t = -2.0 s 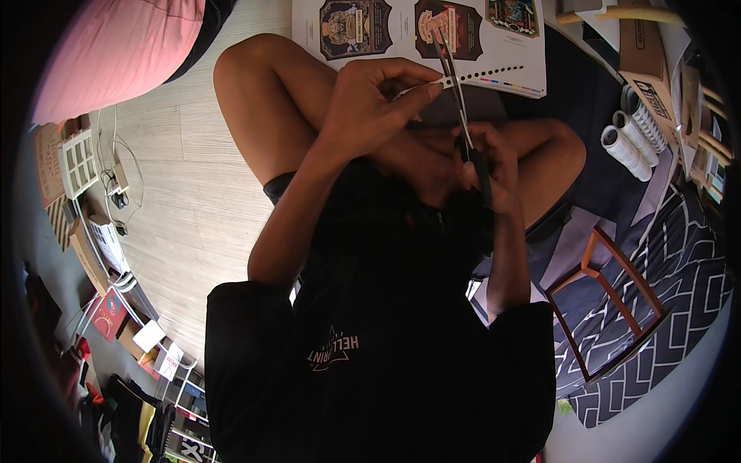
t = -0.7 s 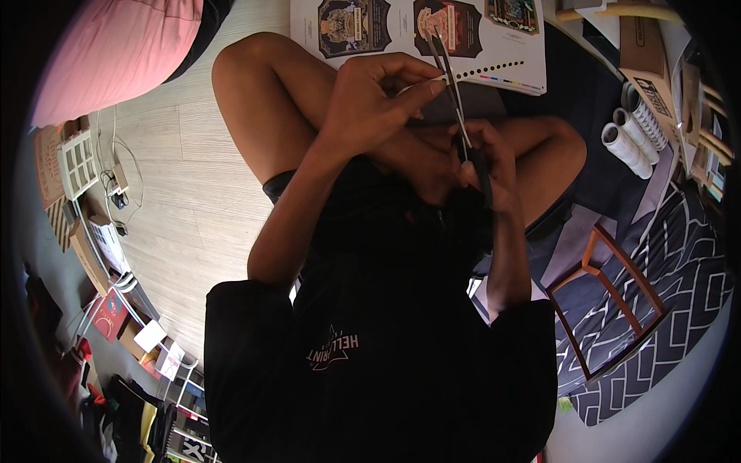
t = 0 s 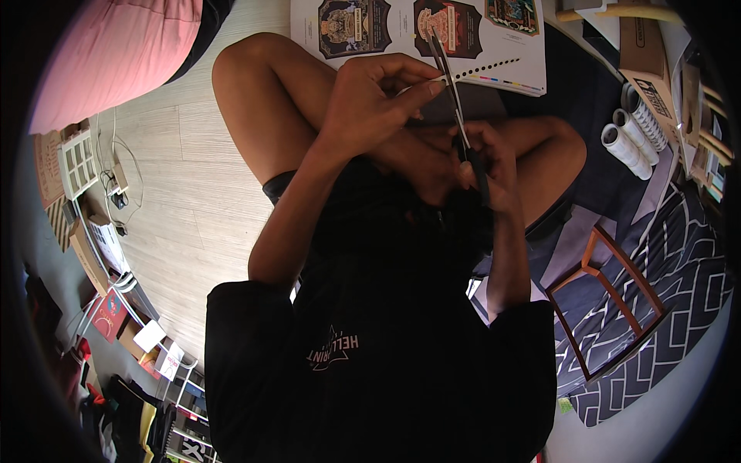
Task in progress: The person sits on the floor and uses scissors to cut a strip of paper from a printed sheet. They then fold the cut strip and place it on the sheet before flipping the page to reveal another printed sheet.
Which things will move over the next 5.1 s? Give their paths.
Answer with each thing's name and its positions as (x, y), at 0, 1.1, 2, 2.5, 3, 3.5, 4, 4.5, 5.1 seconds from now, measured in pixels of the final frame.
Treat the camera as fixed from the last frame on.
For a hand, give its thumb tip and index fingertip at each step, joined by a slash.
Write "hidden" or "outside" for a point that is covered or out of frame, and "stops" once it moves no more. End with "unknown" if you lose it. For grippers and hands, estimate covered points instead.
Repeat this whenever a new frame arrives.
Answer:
black-handled scissors: (461, 122) (465, 120) (464, 118) (463, 118) (459, 127) (445, 45) outside outside outside
white paper strip with black dots: hidden (455, 76) (453, 76) (449, 77) (429, 72) (357, 36) (331, 29) outside outside
right hand: (454, 167)/(454, 132) (462, 167)/(456, 130) (460, 164)/(455, 129) (457, 163)/(454, 129) (467, 181)/(456, 140) (444, 78)/(461, 55) (435, 24)/(445, 3) (427, 23)/(437, 5) outside

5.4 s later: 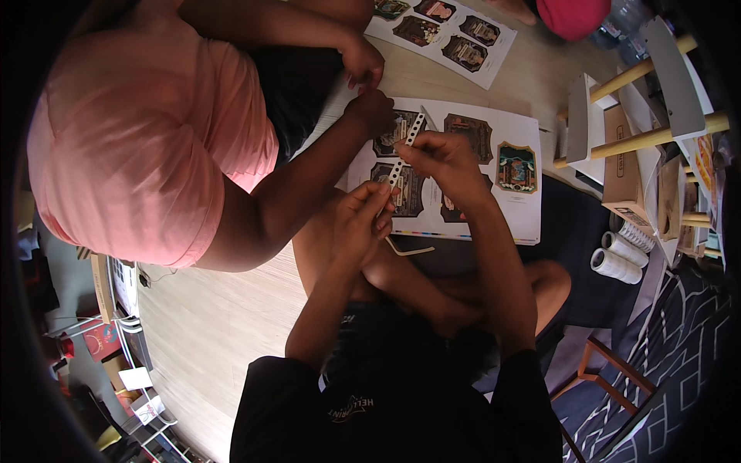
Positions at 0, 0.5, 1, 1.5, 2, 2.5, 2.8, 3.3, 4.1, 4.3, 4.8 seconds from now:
white paper strip with black dots: (401, 162) (401, 173) (419, 201) (463, 216) (486, 240) (495, 246) (493, 269) (492, 225) (469, 236) stops
left hand: (382, 189)/(390, 193) (372, 195)/(382, 203) (395, 224)/(400, 230) (431, 243)/(431, 247) (470, 253)/(471, 249) (463, 274)/(465, 265) (461, 272)/(462, 262) (426, 236)/(419, 207) unknown
right hand: (400, 153)/(398, 153) (414, 148)/(411, 147) (423, 178)/(424, 160) (484, 195)/(480, 195) (491, 229)/(490, 228) (505, 242)/(506, 240) (494, 263)/(496, 263) (487, 227)/(492, 230) (472, 234)/(476, 231) (472, 234)/(477, 230) (470, 234)/(473, 226)

